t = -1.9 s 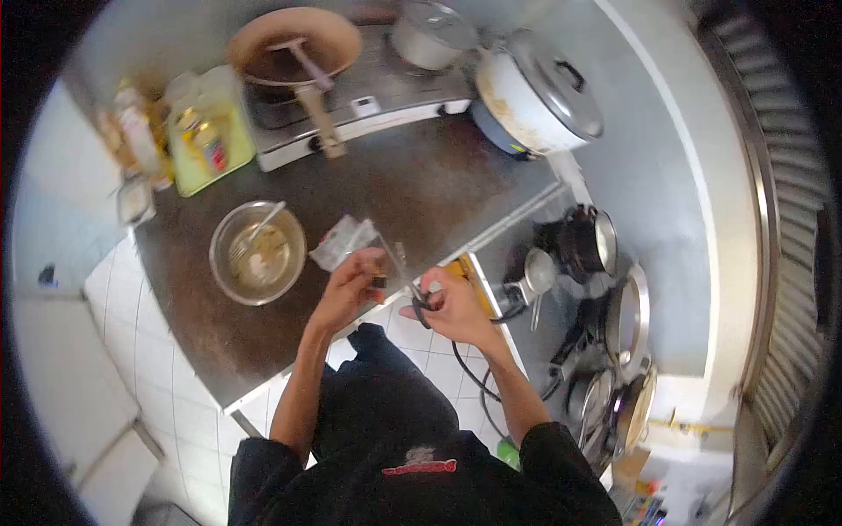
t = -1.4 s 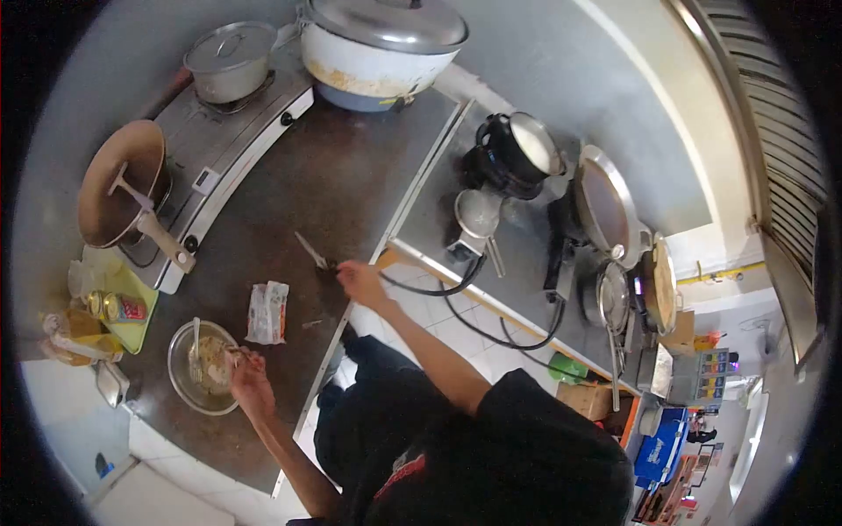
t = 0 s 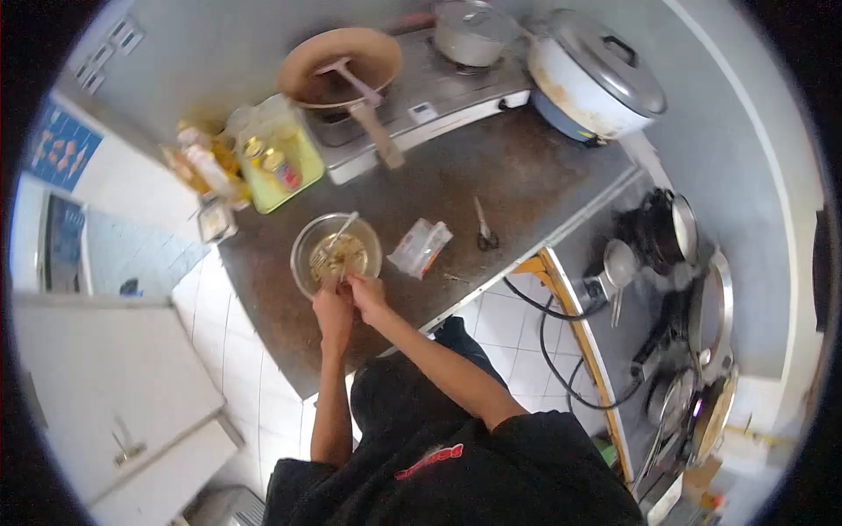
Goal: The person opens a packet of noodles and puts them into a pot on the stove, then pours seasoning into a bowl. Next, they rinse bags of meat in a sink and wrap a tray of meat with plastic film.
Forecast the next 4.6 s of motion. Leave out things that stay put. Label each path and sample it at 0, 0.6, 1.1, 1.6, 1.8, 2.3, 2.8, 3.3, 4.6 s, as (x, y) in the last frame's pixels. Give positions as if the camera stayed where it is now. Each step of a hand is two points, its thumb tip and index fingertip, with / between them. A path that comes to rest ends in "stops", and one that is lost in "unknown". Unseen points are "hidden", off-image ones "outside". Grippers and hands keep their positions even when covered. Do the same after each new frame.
small dark sauce sachet: (343, 276) (339, 279) (333, 271) (333, 265) (336, 269) (335, 268) (389, 240) (440, 215) (220, 377)
white and red plastic wrapper: (420, 249) (420, 249) (420, 249) (420, 249) (420, 249) (420, 249) (420, 249) (425, 242) (203, 413)
left hand: (340, 284)/(338, 276) (341, 282)/(339, 275) (328, 283)/(337, 287) (331, 280)/(337, 286) (335, 284)/(339, 289) (341, 290)/(346, 294) (387, 320)/(385, 317) (433, 261)/(412, 228) (190, 421)/(165, 414)
right hand: (346, 274)/(341, 283) (344, 277)/(341, 283) (341, 274)/(336, 277) (334, 272)/(328, 276) (337, 272)/(331, 277) (334, 272)/(329, 277) (345, 272)/(347, 271) (446, 215)/(441, 210) (223, 370)/(219, 364)

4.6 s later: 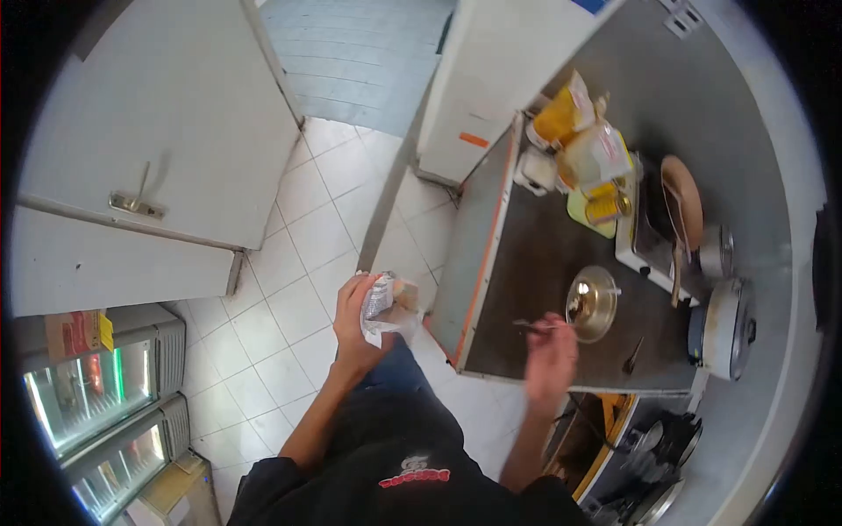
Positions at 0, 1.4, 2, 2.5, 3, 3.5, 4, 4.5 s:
white and red plastic wrapper: (388, 308) (195, 4) hidden hidden hidden hidden hidden hidden
left hand: (391, 314)/(375, 277) outside/(197, 2) outside outside outside outside stops
right hand: (560, 330)/(558, 320) outside outside outside outside outside outside outside

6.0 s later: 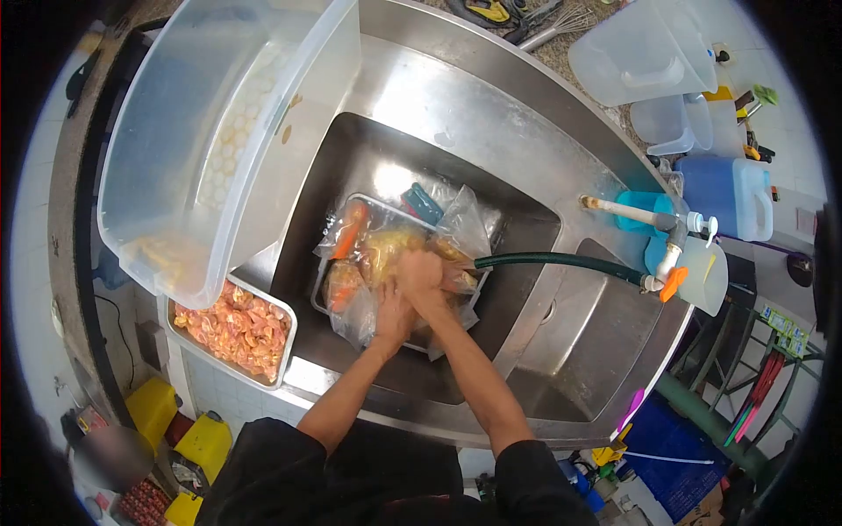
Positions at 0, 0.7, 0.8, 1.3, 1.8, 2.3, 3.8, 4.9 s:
steel kitchen scissors: hidden hidden hidden (481, 303) (470, 309) (474, 333) hidden hidden
clear plastic bag of food: (371, 310) (410, 273) (417, 273) (396, 301) (382, 301) (384, 289) (383, 279) (388, 260)
left hand: (413, 307)/(414, 282) (386, 275)/(346, 238) (385, 275)/(347, 238) (466, 253)/(474, 226) (421, 322)/(441, 304) (464, 270)/(461, 238) (399, 302)/(402, 293) (358, 275)/(368, 263)
right hand: (407, 260)/(411, 264) (371, 229)/(375, 235) (372, 230)/(377, 236) (475, 308)/(484, 309) (470, 283)/(475, 284) (475, 326)/(481, 330) (426, 308)/(426, 308) (418, 324)/(416, 325)

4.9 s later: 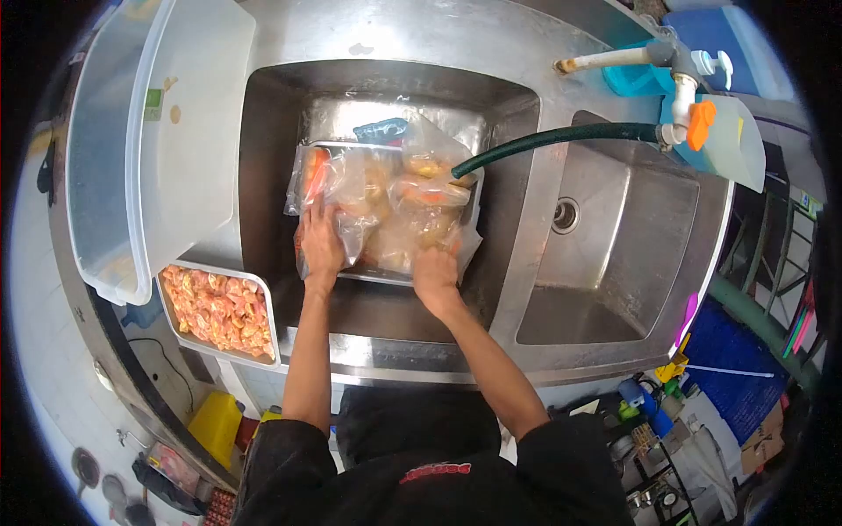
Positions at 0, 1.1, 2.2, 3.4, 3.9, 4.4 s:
steel kitchen scissors: hidden (371, 291) (456, 278) hidden (436, 279) (404, 256)
clear plastic bag of food: (421, 242) (426, 249) (416, 253) (423, 260) (375, 341) (375, 341)
left hand: (330, 223)/(337, 208) (314, 259)/(297, 243) (435, 255)/(437, 239) (395, 251)/(395, 240) (421, 286)/(429, 295) (387, 267)/(384, 258)
right hand: (413, 259)/(413, 261) (368, 290)/(376, 292) (451, 281)/(451, 278) (442, 264)/(449, 263) (449, 262)/(435, 249) (430, 259)/(430, 253)

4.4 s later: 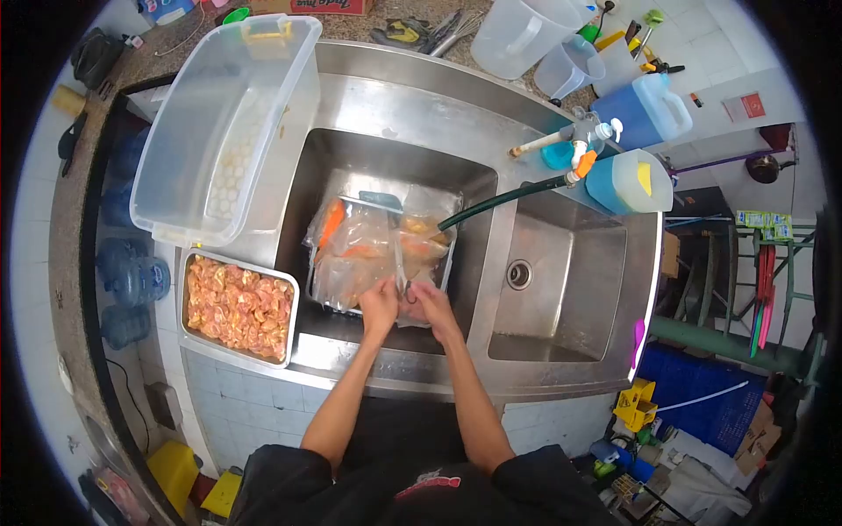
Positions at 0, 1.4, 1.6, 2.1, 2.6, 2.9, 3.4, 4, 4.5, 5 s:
metal tray of raw meat: (238, 308) (235, 305) (242, 301) (167, 313) (88, 320) (82, 353) (94, 377) (85, 371) (77, 363) (77, 363)
yellow roll of plastic film: (67, 100) (67, 100) (67, 100) (67, 100) (67, 100) (67, 100) (67, 100) (67, 101) (52, 199) (86, 290)
bunch of keys: hidden (57, 300) (57, 300) (57, 300) (57, 300) (57, 300) (53, 269) (50, 220) stops
left hand: (392, 284)/(389, 280) (172, 329)/(169, 325) (172, 301)/(182, 302) (122, 320)/(139, 328) (82, 370)/(93, 370) (90, 396)/(96, 388) (96, 395)/(106, 394) (83, 370)/(94, 373) (55, 312)/(63, 318) (62, 333)/(63, 334)
right hand: (421, 286)/(420, 284) (330, 316)/(345, 304) (302, 310)/(305, 302) (200, 292)/(213, 285) (74, 268)/(82, 273) (57, 321)/(65, 321) (46, 270)/(46, 263) unknown

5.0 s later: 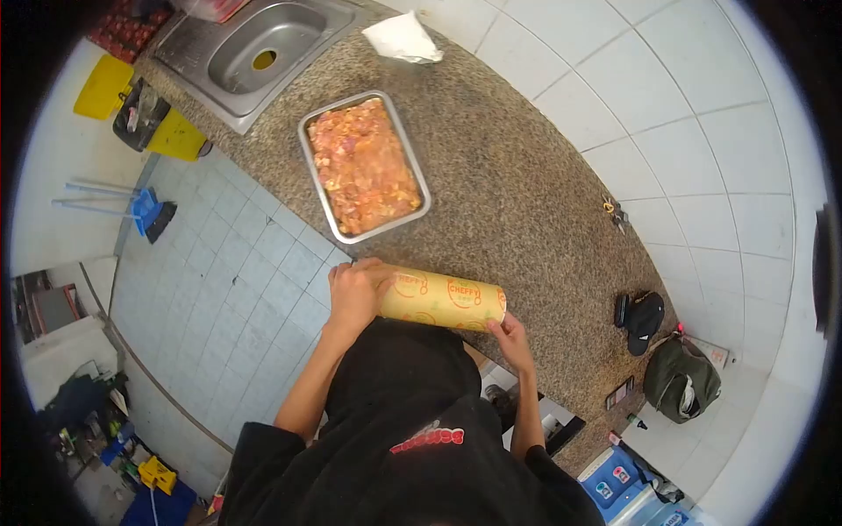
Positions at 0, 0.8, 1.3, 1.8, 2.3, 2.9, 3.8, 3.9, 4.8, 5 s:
metal tray of raw meat: (363, 166) (363, 166) (363, 166) (363, 166) (363, 166) (355, 126) (374, 230) (374, 237) (392, 254) (388, 229)
yellow roll of plastic film: (434, 299) (432, 307) (433, 288) (417, 273) (389, 252) (360, 198) (431, 203) (439, 204) (378, 129) (361, 118)
left hand: (393, 280)/(391, 274) (395, 286)/(392, 282) (393, 274)/(392, 269) (367, 322)/(368, 315) (256, 239)/(266, 230) (283, 76)/(288, 74) (294, 141)/(321, 147) (297, 154)/(320, 163) (327, 179)/(344, 191) (331, 166)/(332, 179)
right hand: (491, 321)/(489, 307) (408, 286)/(412, 280) (448, 286)/(451, 275) (506, 274)/(507, 269) (509, 175)/(493, 174) (367, 61)/(374, 53) (424, 135)/(426, 136) (453, 187)/(469, 177) (439, 104)/(430, 114) (442, 86)/(437, 98)

